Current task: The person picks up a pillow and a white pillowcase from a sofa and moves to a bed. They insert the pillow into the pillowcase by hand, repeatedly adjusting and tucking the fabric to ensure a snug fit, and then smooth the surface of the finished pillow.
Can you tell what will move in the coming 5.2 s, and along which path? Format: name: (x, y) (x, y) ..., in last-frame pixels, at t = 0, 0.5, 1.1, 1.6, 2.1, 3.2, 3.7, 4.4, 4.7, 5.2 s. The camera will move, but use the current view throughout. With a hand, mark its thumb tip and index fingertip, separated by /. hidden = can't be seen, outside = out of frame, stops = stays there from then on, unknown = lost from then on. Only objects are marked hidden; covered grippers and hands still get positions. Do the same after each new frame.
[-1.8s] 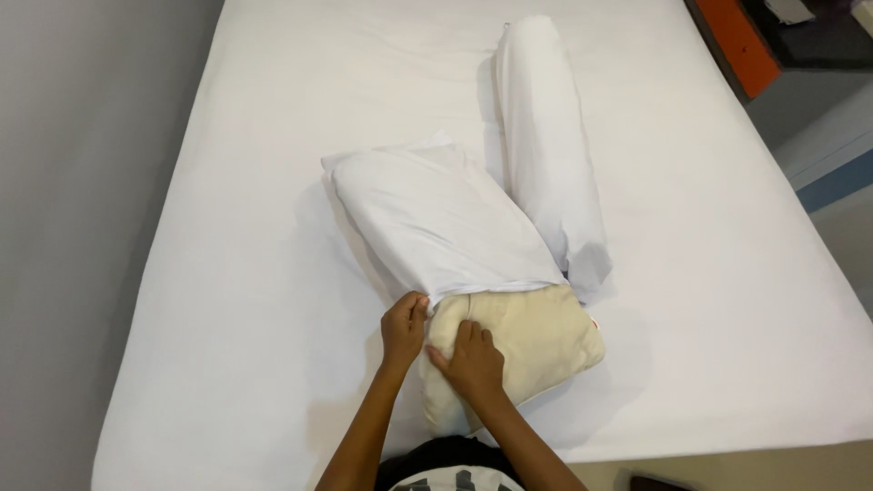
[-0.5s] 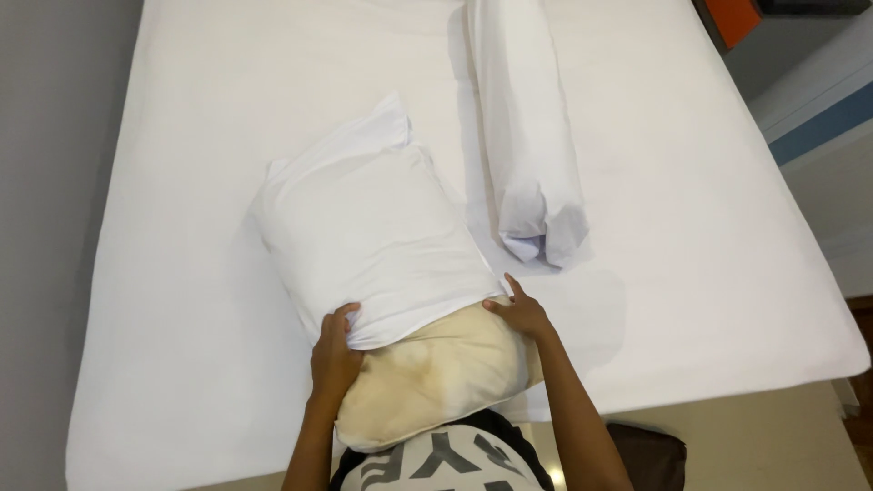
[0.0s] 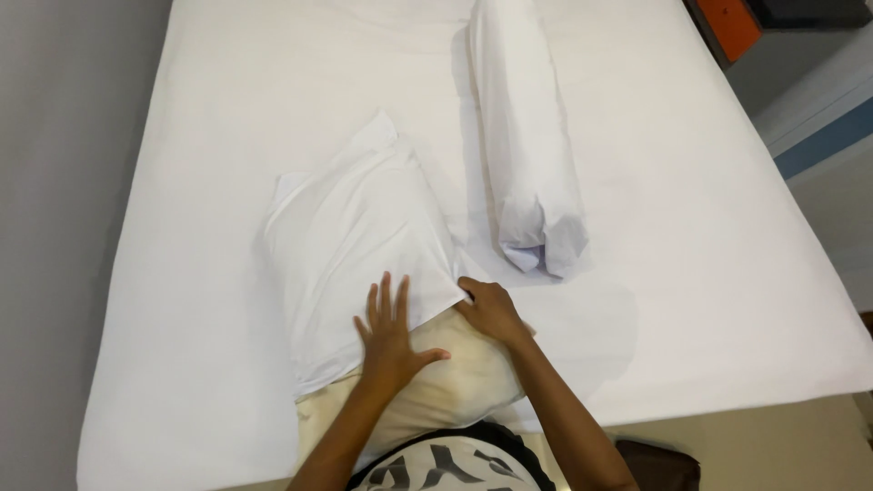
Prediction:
white pillowcase: (362, 252) (357, 244) (400, 234) (406, 242) (405, 253) (408, 260) (380, 259) (411, 254) (435, 256) (426, 252)
cream pillow: (430, 382) (410, 381) (385, 375) (405, 386) (374, 394) (376, 395) (385, 394) stops
left hand: (440, 351)/(402, 279) (397, 312)/(399, 300) (384, 173)/(374, 186) (401, 254)/(391, 266) (381, 204)/(377, 209) (385, 216)/(385, 226) (341, 243)/(347, 251) (398, 206)/(389, 223) (412, 223)/(416, 238) (398, 228)/(402, 243)
right hand: (455, 302)/(460, 303) (435, 326)/(443, 314) (389, 384)/(387, 344) (427, 189)/(428, 188) (406, 312)/(403, 313) (418, 274)/(431, 282) (359, 211)/(380, 212) (442, 210)/(447, 229) (489, 144)/(491, 129) (462, 142)/(467, 149)

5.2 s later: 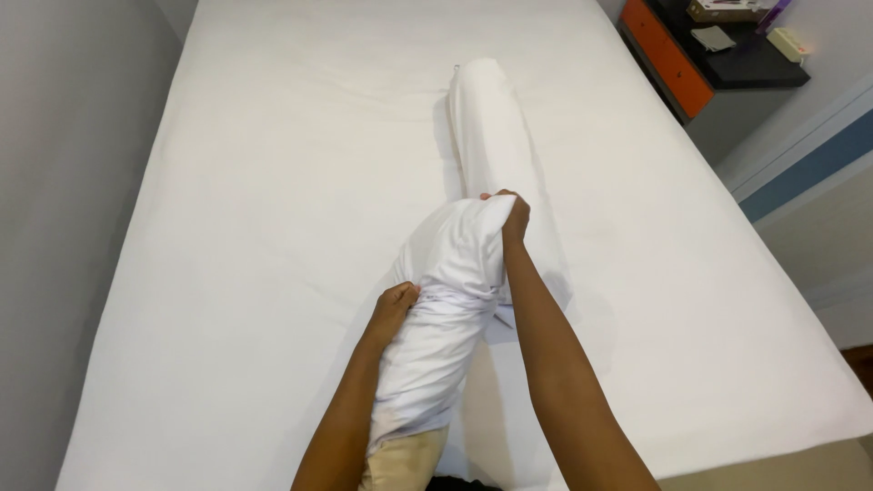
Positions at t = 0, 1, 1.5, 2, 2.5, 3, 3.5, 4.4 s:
white pillowcase: (439, 311) (424, 327) (376, 328) (360, 324) (357, 322) (355, 327) (354, 310) (353, 320)
cream pillow: (406, 461) (410, 465) (407, 467) (374, 417) (368, 456) (396, 487) (400, 461) (416, 452)
left hand: (413, 289)/(417, 303) (401, 286)/(386, 268) (299, 295)/(279, 282) (167, 291)/(128, 285) (442, 389)/(422, 384) (342, 255)/(295, 217) (434, 309)/(431, 305) (423, 342)/(412, 331)
right hand: (470, 207)/(475, 213) (458, 281)/(460, 295) (471, 306)/(488, 294) (477, 259)/(503, 201) (459, 288)/(460, 300) (460, 305)/(454, 323) (464, 316)/(469, 328) (455, 353)/(462, 359)

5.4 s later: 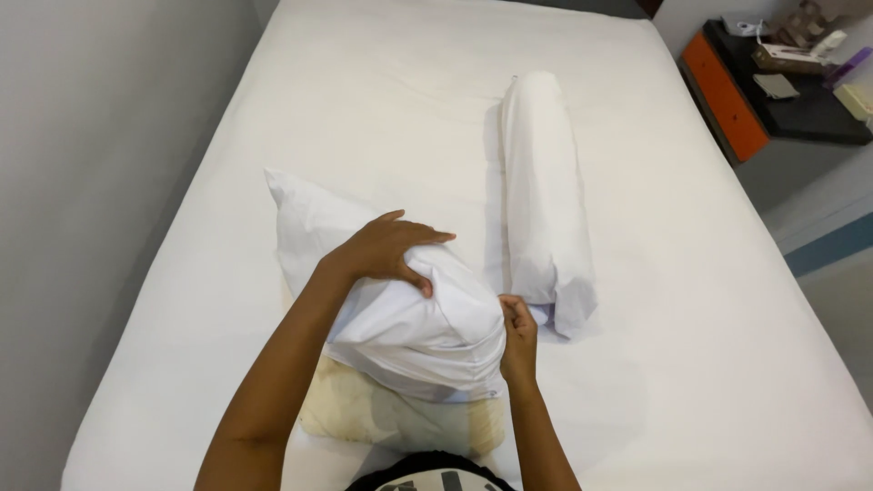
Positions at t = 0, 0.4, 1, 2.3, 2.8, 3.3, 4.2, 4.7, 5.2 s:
white pillowcase: (402, 307) (401, 292) (409, 287) (389, 296) (390, 296) (423, 289) (417, 283) (395, 299) (395, 289)
cream pillow: (398, 416) (404, 413) (406, 417) (400, 416) (397, 410) (416, 405) (418, 404) (406, 412) (412, 409)
left hand: (434, 293)/(445, 229) (392, 233)/(412, 235) (415, 226)/(409, 241) (419, 251)/(409, 253) (427, 243)/(418, 239) (466, 274)/(463, 250) (434, 223)/(429, 230) (414, 257)/(399, 257) (452, 263)/(449, 252)
right hand: (507, 306)/(504, 301) (491, 309)/(485, 320) (516, 315)/(512, 322) (480, 296)/(475, 313) (477, 307)/(479, 323) (536, 330)/(531, 328) (520, 287)/(507, 287) (480, 334)/(488, 343) (490, 307)/(473, 314)

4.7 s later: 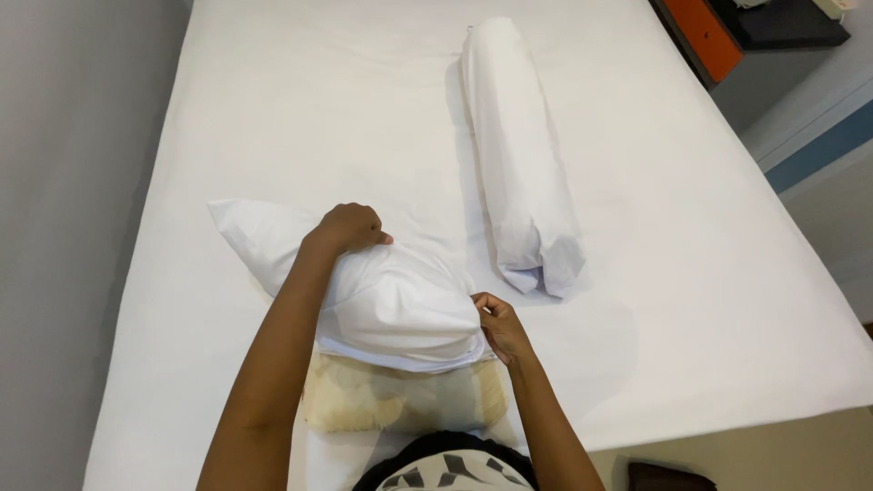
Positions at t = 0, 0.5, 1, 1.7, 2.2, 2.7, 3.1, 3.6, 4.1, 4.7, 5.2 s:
white pillowcase: (375, 286) (369, 278) (366, 270) (370, 273) (375, 270) (372, 261) (385, 265) (376, 267) (349, 266) (428, 242) (424, 264)
cream pillow: (405, 396) (407, 394) (400, 395) (408, 394) (404, 396) (409, 390) (414, 394) (407, 398) (385, 418) (422, 378) (439, 402)
left hand: (387, 240)/(372, 243) (418, 244)/(414, 232) (409, 250)/(406, 250) (405, 237)/(393, 250) (394, 204)/(391, 197) (439, 245)/(425, 221) (431, 239)/(417, 215) (399, 211)/(382, 189) (277, 107)/(276, 144) (403, 281)/(390, 250) (406, 385)/(394, 394)
right hand: (466, 307)/(477, 313) (473, 277)/(457, 287) (465, 288)/(463, 305) (468, 288)/(475, 306) (445, 271)/(454, 283) (457, 288)/(470, 299) (464, 263)/(464, 266) (453, 286)/(459, 287) (426, 334)/(447, 336) (489, 331)/(504, 327) (460, 349)/(449, 328)

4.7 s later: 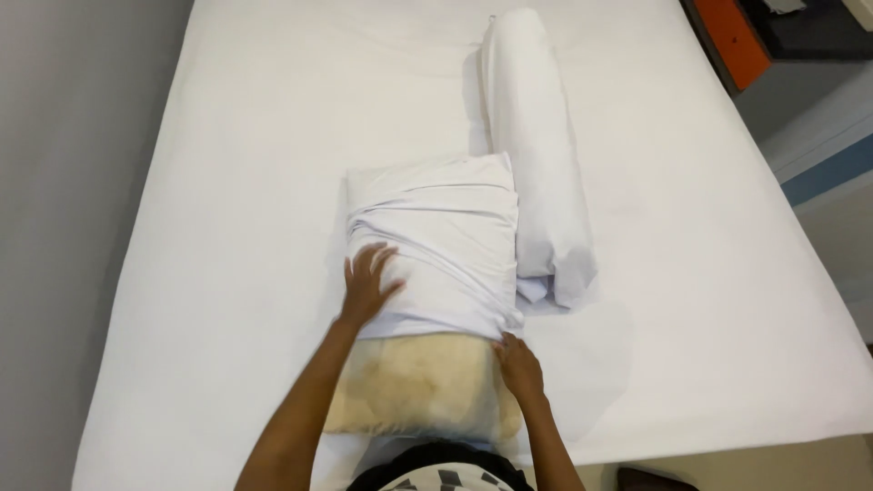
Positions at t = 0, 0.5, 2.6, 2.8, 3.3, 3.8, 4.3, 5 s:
white pillowcase: (434, 245) (429, 268) (416, 298) (402, 286) (341, 251) (380, 284) (367, 264) (360, 264)
cream pillow: (420, 385) (436, 410) (379, 457) (370, 448) (332, 399) (396, 423) (435, 385) (419, 366)
left hand: (407, 285)/(394, 251) (403, 392)/(391, 400) (312, 448)/(293, 467) (301, 430)/(311, 441) (261, 368)/(236, 347) (337, 426)/(339, 411) (348, 386)/(312, 353) (434, 295)/(436, 296)
right hand: (491, 339)/(506, 335) (460, 356)/(450, 334) (481, 86)/(506, 96) (431, 152)/(449, 129) (386, 357)/(385, 345) (485, 399)/(477, 391) (468, 349)/(480, 339) (473, 371)/(475, 333)

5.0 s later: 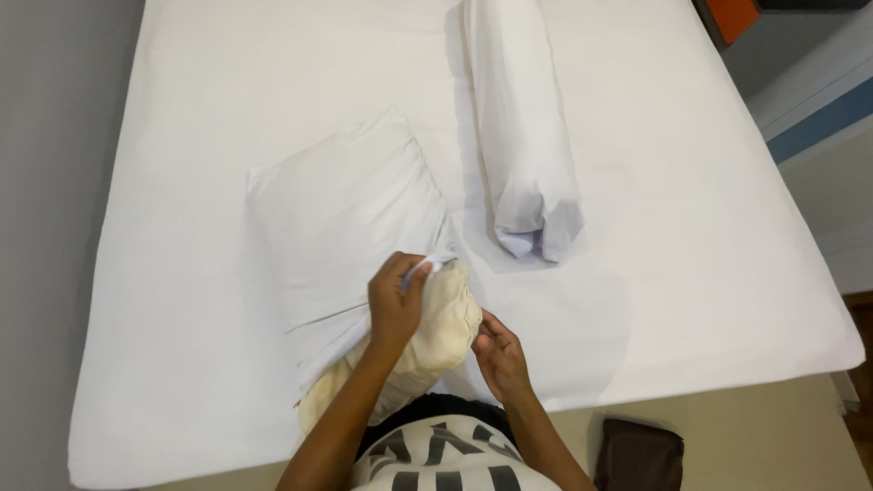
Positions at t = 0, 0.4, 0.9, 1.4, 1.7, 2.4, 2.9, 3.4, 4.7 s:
white pillowcase: (355, 239) (378, 125) (421, 222) (424, 246) (434, 235) (446, 230) (459, 231) (455, 212) (390, 228)
cream pillow: (416, 341) (395, 275) (440, 354) (511, 356) (476, 362) (404, 366) (431, 328) (435, 264) (374, 296)
left hand: (430, 269)/(432, 270) (276, 239)/(293, 203) (373, 330)/(347, 299) (387, 401)/(379, 401) (392, 385)/(352, 342) (536, 311)/(528, 317) (534, 374)/(520, 295) (473, 228)/(478, 194) (302, 316)/(308, 309)
right hand: (469, 345)/(470, 309) (432, 363)/(403, 313) (407, 367)/(398, 356) (455, 382)/(457, 383) (508, 347)/(556, 317) (496, 341)/(508, 317) (543, 297)/(542, 296) (586, 255)/(560, 255) (520, 195)/(522, 222)

